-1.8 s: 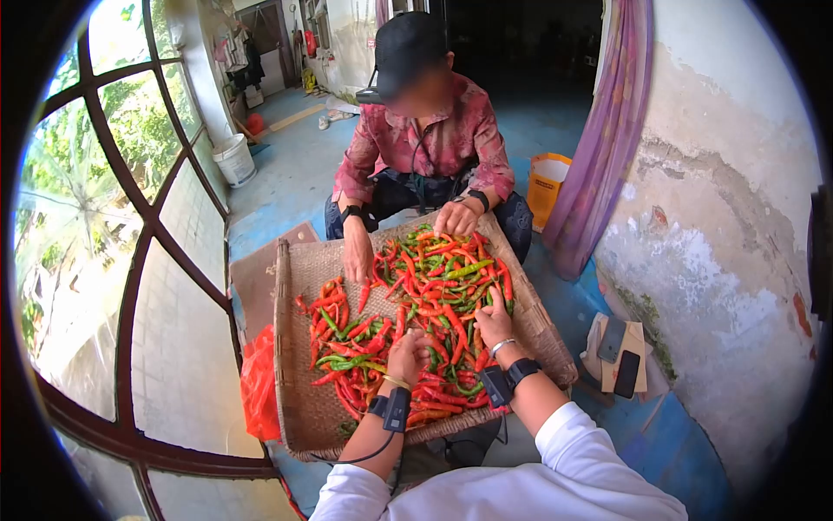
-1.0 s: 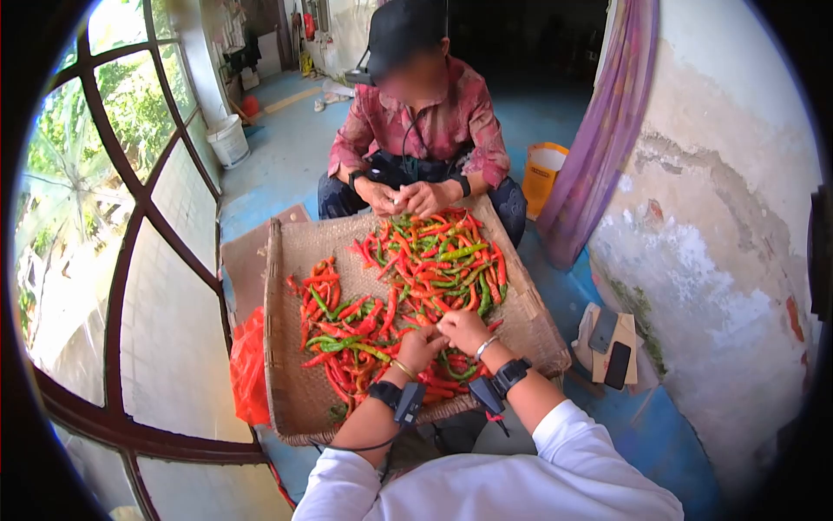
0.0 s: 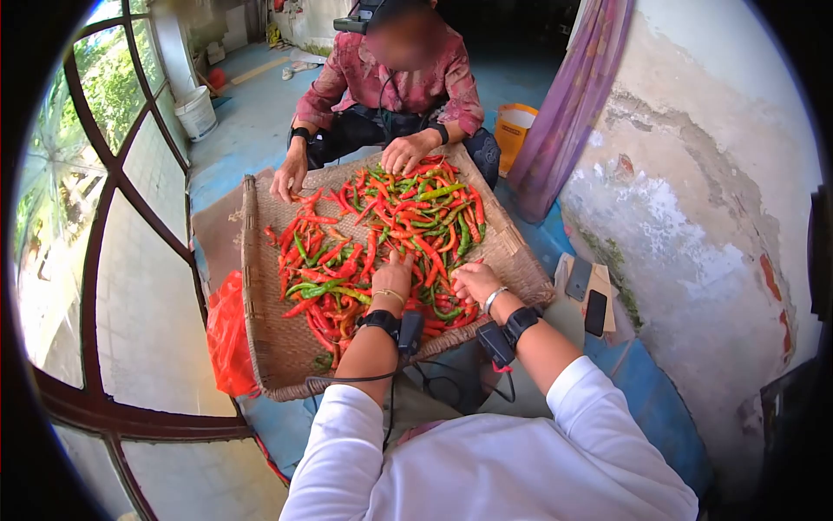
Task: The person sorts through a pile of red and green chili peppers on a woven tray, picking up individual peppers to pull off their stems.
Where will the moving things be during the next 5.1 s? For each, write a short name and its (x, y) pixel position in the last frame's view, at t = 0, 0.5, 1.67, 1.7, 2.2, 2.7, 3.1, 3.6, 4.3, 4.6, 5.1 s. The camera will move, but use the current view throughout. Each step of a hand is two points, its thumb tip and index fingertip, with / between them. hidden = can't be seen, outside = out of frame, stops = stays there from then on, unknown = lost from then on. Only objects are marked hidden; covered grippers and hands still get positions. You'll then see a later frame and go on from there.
short green chili pepper: hidden hidden hidden hidden hidden hidden hidden hidden (419, 253) (447, 259) (399, 223)
left hand: (400, 273)/(407, 257) (399, 274)/(400, 266) (353, 214)/(358, 210) (343, 211)/(349, 208) (414, 233)/(405, 221) (423, 249)/(430, 255) (430, 246)/(439, 247) (330, 230)/(349, 217) (423, 266)/(420, 260) (452, 265)/(454, 259) (404, 240)/(411, 256)
right hand: (456, 271)/(455, 279) (446, 233)/(438, 235) (465, 216)/(458, 216) (464, 216)/(457, 217) (457, 224)/(449, 226) (436, 267)/(440, 260) (435, 265)/(447, 268) (454, 227)/(452, 233) (441, 254)/(446, 254) (448, 231)/(446, 243) (467, 214)/(459, 225)

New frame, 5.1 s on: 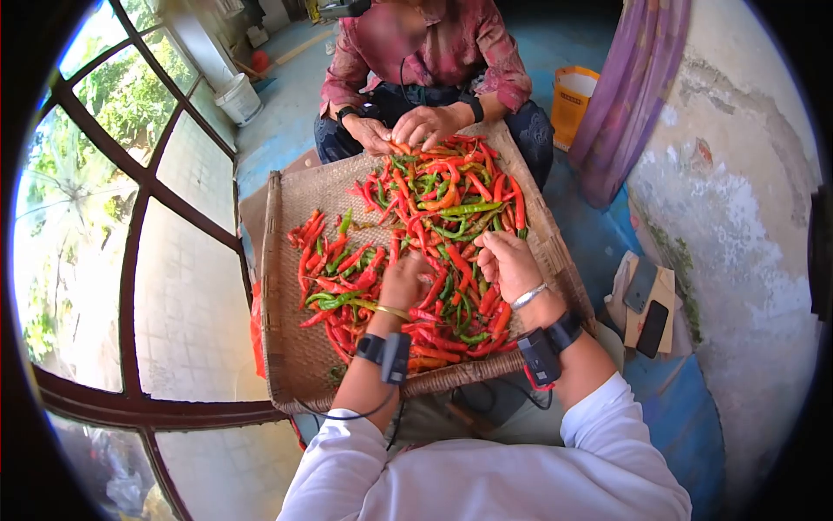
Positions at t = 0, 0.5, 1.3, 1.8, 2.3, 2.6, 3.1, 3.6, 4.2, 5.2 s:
long light green chili pepper: (471, 208) (471, 208) (471, 208) (471, 208) (471, 208) (471, 208) (471, 208) (471, 208) (471, 208) (480, 228)
short green chili pepper: (404, 243) (346, 201) (346, 201) (346, 201) (346, 201) (346, 201) hidden hidden hidden hidden
thick orange-red chili pepper: hidden hidden hidden hidden hidden (451, 280) (456, 273) (433, 250) hidden hidden
left hand: (420, 255)/(430, 271) (454, 283)/(443, 275) (370, 247)/(382, 240) (471, 321)/(469, 309) (461, 297)/(450, 288) (442, 277)/(439, 273) (441, 283)/(442, 271) (446, 278)/(451, 275) (404, 245)/(408, 237) (458, 255)/(451, 246)
right hand: (491, 231)/(480, 244) (466, 268)/(469, 263) (479, 244)/(472, 256) (463, 273)/(468, 274) (463, 283)/(471, 282) (463, 281)/(470, 275) (458, 276)/(460, 259) (467, 248)/(464, 248) (485, 237)/(478, 241) (494, 234)/(490, 237)

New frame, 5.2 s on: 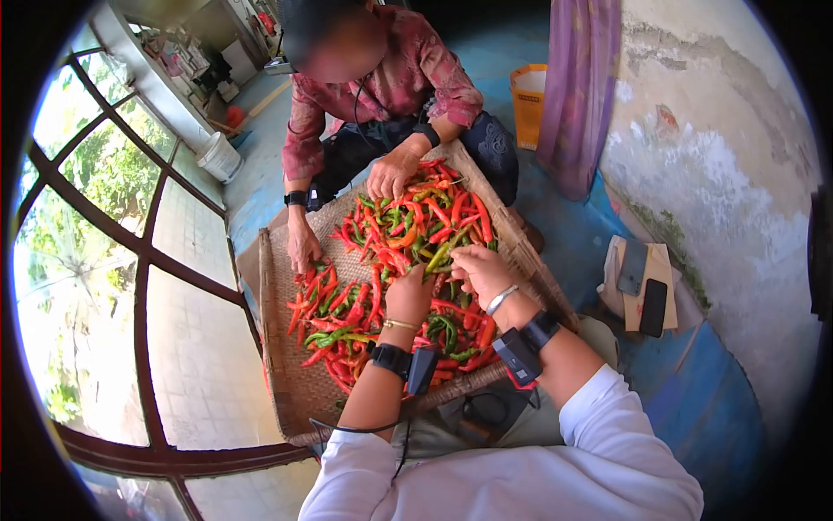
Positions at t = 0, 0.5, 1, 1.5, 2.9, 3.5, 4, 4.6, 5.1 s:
long light green chili pepper: (445, 250) (383, 269) (401, 277) (374, 281) (298, 340) stops
long red chili pepper: hidden hidden hidden hidden hidden hidden (413, 295) (329, 292) (329, 292)
left hand: (431, 279)/(423, 272) (397, 285)/(410, 280) (418, 290)/(429, 286) (404, 289)/(414, 292) (428, 308)/(431, 296) (437, 325)/(443, 314) (411, 301)/(422, 300) (448, 329)/(454, 313) (431, 321)/(430, 312)
right hand: (457, 254)/(455, 257) (423, 300)/(425, 290) (432, 306)/(423, 283) (430, 300)/(435, 303) (489, 290)/(477, 289) (476, 277)/(472, 279) (435, 322)/(440, 329) (471, 290)/(467, 296) (444, 317)/(448, 315)

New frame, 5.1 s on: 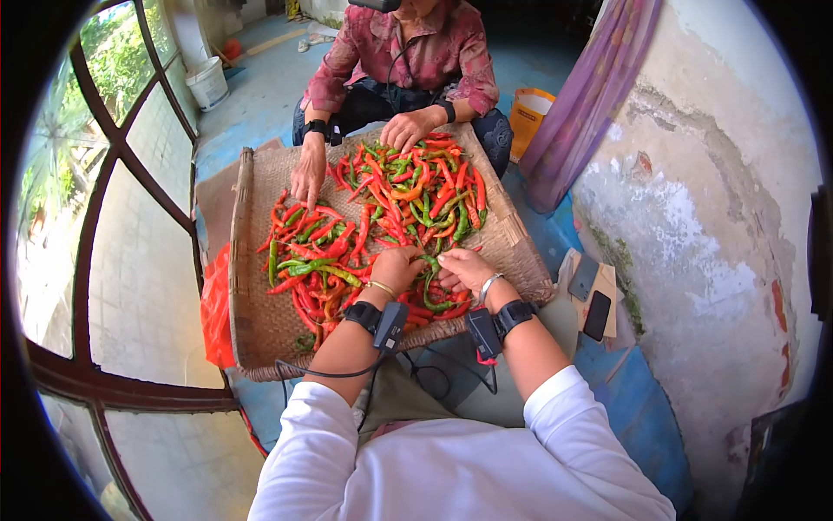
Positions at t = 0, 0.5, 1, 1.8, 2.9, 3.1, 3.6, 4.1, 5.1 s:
left hand: (423, 263)/(422, 255) (409, 238)/(410, 249) (439, 313)/(441, 304) (449, 269)/(449, 266) (451, 271)/(445, 253) (454, 277)/(446, 250) (443, 245)/(444, 240) (440, 235)/(438, 246) (447, 280)/(446, 270)
right hand: (439, 259)/(438, 262) (464, 240)/(457, 240) (465, 240)/(461, 244) (448, 249)/(449, 252) (468, 239)/(466, 244) (472, 240)/(468, 244) (440, 252)/(442, 248) (442, 255)/(443, 236) (450, 264)/(454, 265)

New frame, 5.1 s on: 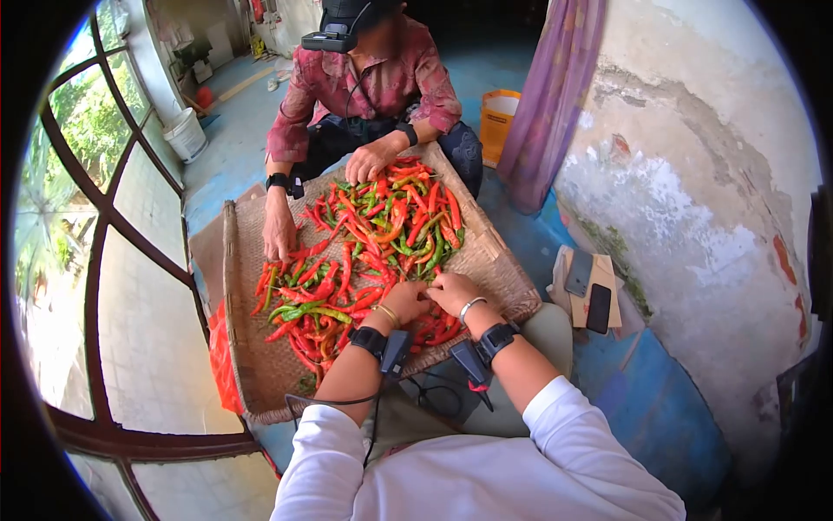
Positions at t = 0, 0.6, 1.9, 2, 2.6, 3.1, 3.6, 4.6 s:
tapered red chili pepper: hidden hidden (401, 265) (401, 263) (270, 273) (270, 273) (270, 273) hidden
wrinkled green chili pepper: hidden hidden hidden hidden hidden hidden (419, 284) (334, 232)
left hand: (432, 305)/(430, 295) (330, 242)/(344, 239) (410, 264)/(412, 269) (413, 264)/(415, 270) (405, 267)/(403, 260) (420, 300)/(416, 282) (422, 288)/(419, 285) (329, 236)/(340, 229)
right hand: (432, 289)/(436, 289) (455, 252)/(451, 257) (422, 277)/(423, 282) (424, 269)/(424, 270) (435, 261)/(432, 268) (430, 272)/(428, 278) (424, 285)/(425, 286) (450, 247)/(436, 256)

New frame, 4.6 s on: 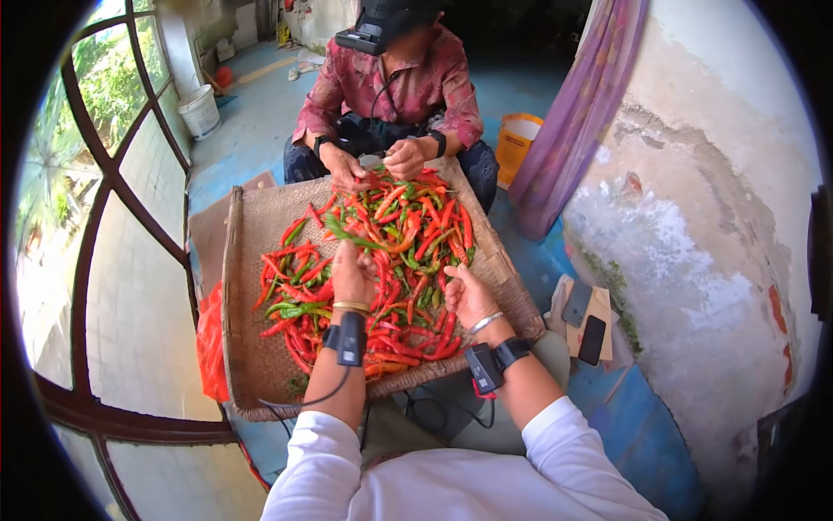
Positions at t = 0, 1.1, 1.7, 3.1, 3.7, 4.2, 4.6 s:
wrinkled green chili pepper: (349, 236) (291, 253) hidden hidden hidden hidden hidden
left hand: (343, 238)/(356, 234) (329, 236)/(345, 230) (389, 293)/(388, 289) (426, 322)/(429, 307) (420, 297)/(414, 289) (406, 314)/(411, 307) (408, 312)/(412, 304)
right hand: (463, 266)/(447, 273) (434, 288)/(430, 294) (434, 291)/(433, 296) (437, 287)/(435, 293) (455, 272)/(449, 281) (438, 290)/(437, 297) (431, 304)/(431, 303)

